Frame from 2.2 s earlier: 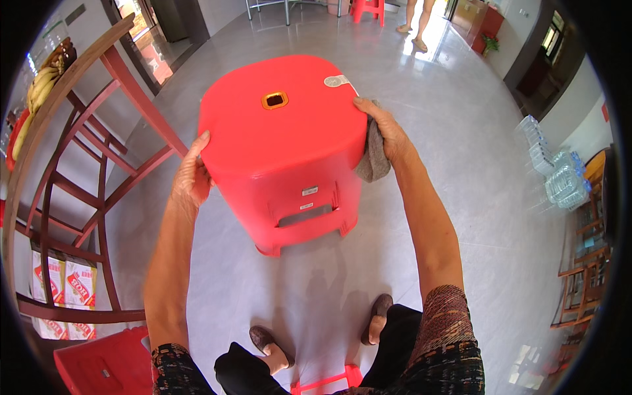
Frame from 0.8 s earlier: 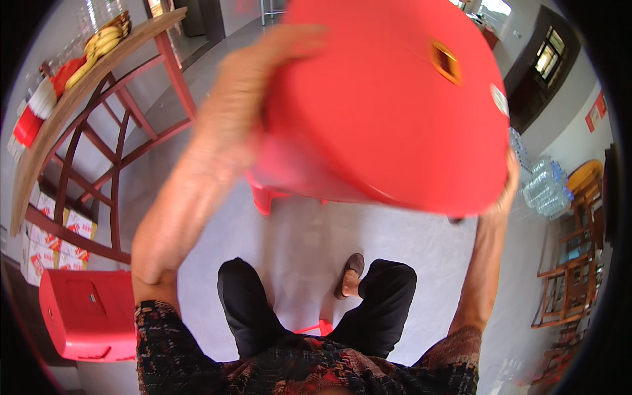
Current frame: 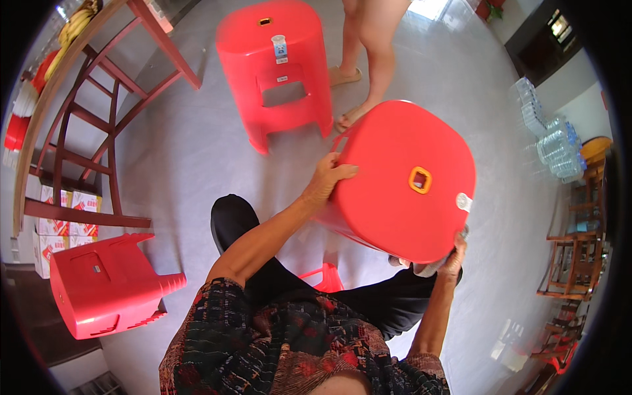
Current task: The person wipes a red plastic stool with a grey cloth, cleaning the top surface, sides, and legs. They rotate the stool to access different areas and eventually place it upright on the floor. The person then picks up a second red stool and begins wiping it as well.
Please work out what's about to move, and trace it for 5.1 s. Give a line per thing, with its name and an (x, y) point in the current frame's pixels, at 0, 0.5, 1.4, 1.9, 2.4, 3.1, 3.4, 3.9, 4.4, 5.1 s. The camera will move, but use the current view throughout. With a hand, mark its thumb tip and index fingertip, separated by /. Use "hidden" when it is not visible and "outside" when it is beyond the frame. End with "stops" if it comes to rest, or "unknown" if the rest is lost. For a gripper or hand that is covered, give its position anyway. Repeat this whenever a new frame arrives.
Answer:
red plastic stool: (400, 183) (384, 188) (371, 183) stops
grey cloth: (425, 267) (416, 251) (439, 207) (429, 203) (411, 216) (406, 215) (408, 162) (391, 206) (385, 197) (370, 166)
left hand: (357, 167)/(356, 161) (355, 177)/(354, 154) (359, 216)/(362, 201) (349, 208)/(346, 205) (344, 204)/(341, 203) (358, 156)/(360, 138) (360, 152)/(360, 144) (349, 164)/(356, 153) (255, 47)/(257, 39) (164, 112)/(162, 105)
right hand: (459, 236)/(453, 224) (432, 220)/(429, 210) (429, 210)/(436, 211) (415, 217)/(425, 208) (399, 213)/(404, 204) (382, 203)/(387, 197) (385, 144)/(394, 139) (365, 206)/(378, 191) (355, 205)/(365, 184) (366, 179)/(370, 151)

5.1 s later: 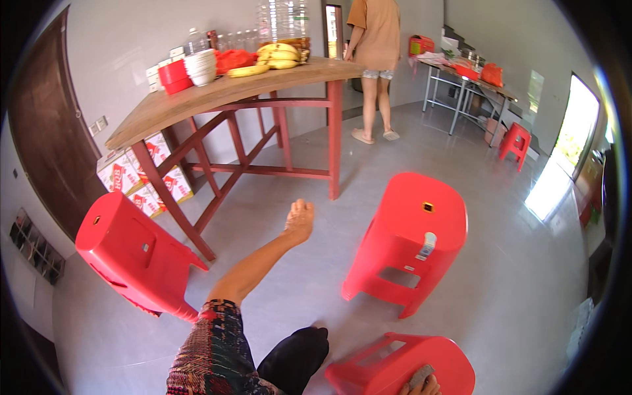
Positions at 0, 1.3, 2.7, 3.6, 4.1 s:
grey cloth: (422, 377) (440, 383) outside outside outside
small green fruit: hidden hidden (332, 361) outside hidden
left hand: (305, 215)/(308, 208) (229, 185)/(233, 190) (332, 373)/(339, 367) outside outside
right hand: (411, 384)/(430, 367) (430, 374)/(444, 367) outside/(390, 387) outside outside/(385, 388)

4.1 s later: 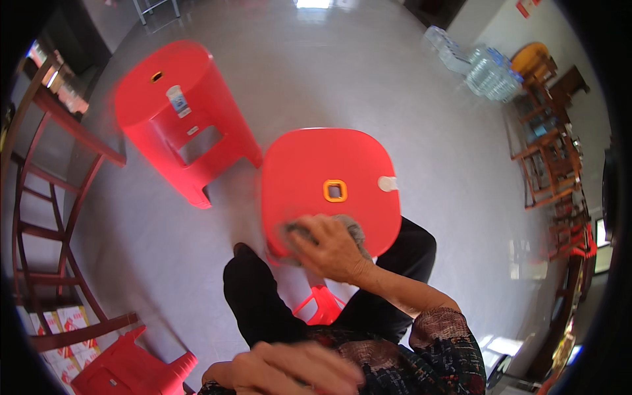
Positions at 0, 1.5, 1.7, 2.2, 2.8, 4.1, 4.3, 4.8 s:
grey cloth: (331, 233) (355, 204) (356, 198) (350, 205) (383, 212) (335, 240) (350, 229) (373, 202)
left hand: (282, 394)/(305, 387) (264, 195)/(254, 185) (274, 193)/(255, 177) (275, 196)/(253, 180) (340, 220)/(337, 186) (342, 232)/(334, 190) (344, 228)/(335, 188) (344, 227)/(333, 187)
right hand: (306, 247)/(297, 232) (335, 208)/(338, 191) (336, 198)/(336, 188) (332, 206)/(336, 188) (386, 219)/(384, 214) (348, 235)/(339, 236) (363, 223)/(356, 223) (364, 214)/(372, 200)

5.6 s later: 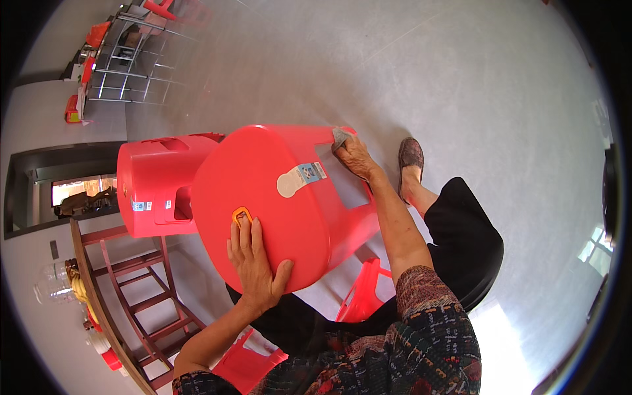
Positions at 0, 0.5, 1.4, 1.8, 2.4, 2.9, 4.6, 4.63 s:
red plastic stool: (281, 204) (277, 211) (267, 210) (279, 208) (292, 217) (290, 215) (301, 206) (302, 206)
grey cloth: (342, 139) (371, 192) (323, 145) (367, 201) (331, 161) (370, 155) (390, 156) (391, 156)
left hand: (292, 261)/(254, 223) (293, 247)/(256, 212) (297, 251)/(260, 216) (302, 241)/(277, 201) (324, 255)/(289, 211) (323, 266)/(288, 221) (318, 288)/(280, 239) (319, 286)/(281, 237)
right hand: (336, 152)/(334, 144) (365, 189)/(369, 189) (310, 127)/(313, 121) (370, 188)/(375, 168) (340, 155)/(332, 142) (369, 146)/(368, 147) (394, 158)/(393, 159) (394, 158)/(392, 159)

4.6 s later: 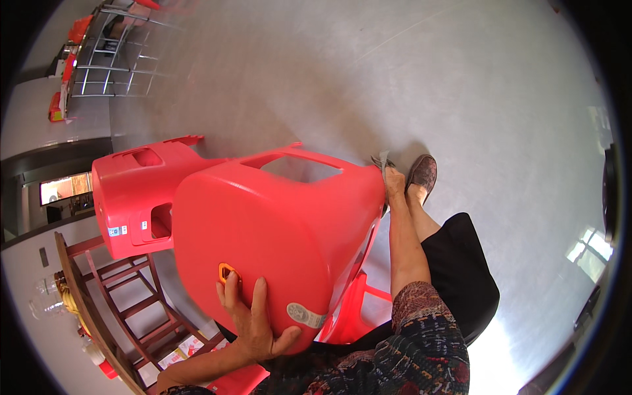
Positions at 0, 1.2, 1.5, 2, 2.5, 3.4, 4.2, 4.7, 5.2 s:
red plastic stool: (281, 245) (256, 297) (254, 302) hidden hidden (252, 310) (249, 303) (233, 306) (238, 278)
grey cloth: (383, 164) (270, 211) (315, 146) (348, 275) (343, 282) (359, 251) (371, 224) (381, 211) (256, 182)
left hand: (301, 329)/(259, 282) (304, 290)/(268, 252) (304, 290)/(266, 254) unknown
right hand: (386, 167)/(383, 167) (287, 244)/(280, 211) (326, 165)/(327, 133) (352, 273)/(329, 254) (346, 273)/(332, 252) (354, 258)/(354, 239) (384, 198)/(373, 203) (360, 226)/(365, 202) (244, 194)/(231, 164)

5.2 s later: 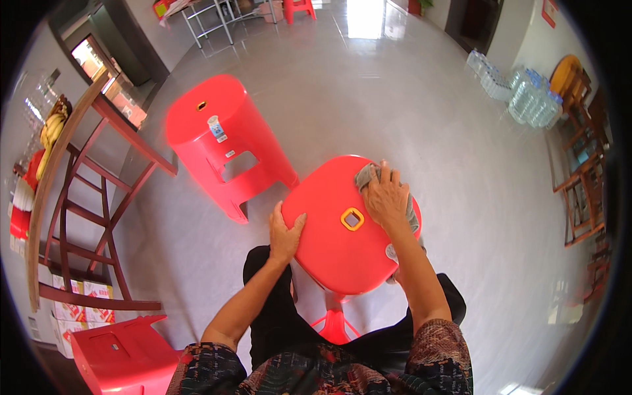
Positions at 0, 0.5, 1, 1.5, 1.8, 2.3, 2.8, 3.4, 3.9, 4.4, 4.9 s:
red plastic stool: (350, 225) (339, 232) (350, 226) (351, 228) (354, 224) (360, 250) (387, 257) (392, 249) (369, 242) (372, 242) (387, 253)
grey cloth: (380, 188) (306, 225) (359, 195) (406, 191) (421, 229) (400, 281) (451, 242) (396, 228) (387, 252) (382, 241) (412, 217)
left hand: (305, 215)/(281, 200) (275, 200)/(295, 200) (314, 210)/(286, 192) (298, 213)/(303, 216) (305, 179)/(309, 182) (332, 179)/(332, 186) (375, 256)/(385, 218) (372, 290)/(379, 249) (356, 303)/(364, 259) (363, 298)/(369, 257) (376, 283)/(386, 243)
right hand: (367, 189)/(374, 171) (300, 235)/(297, 210) (353, 199)/(351, 178) (394, 179)/(394, 180) (412, 206)/(406, 203) (401, 272)/(412, 259) (448, 237)/(467, 226) (401, 230)/(397, 225) (391, 253)/(392, 250) (388, 242)/(382, 242) (419, 224)/(411, 216)

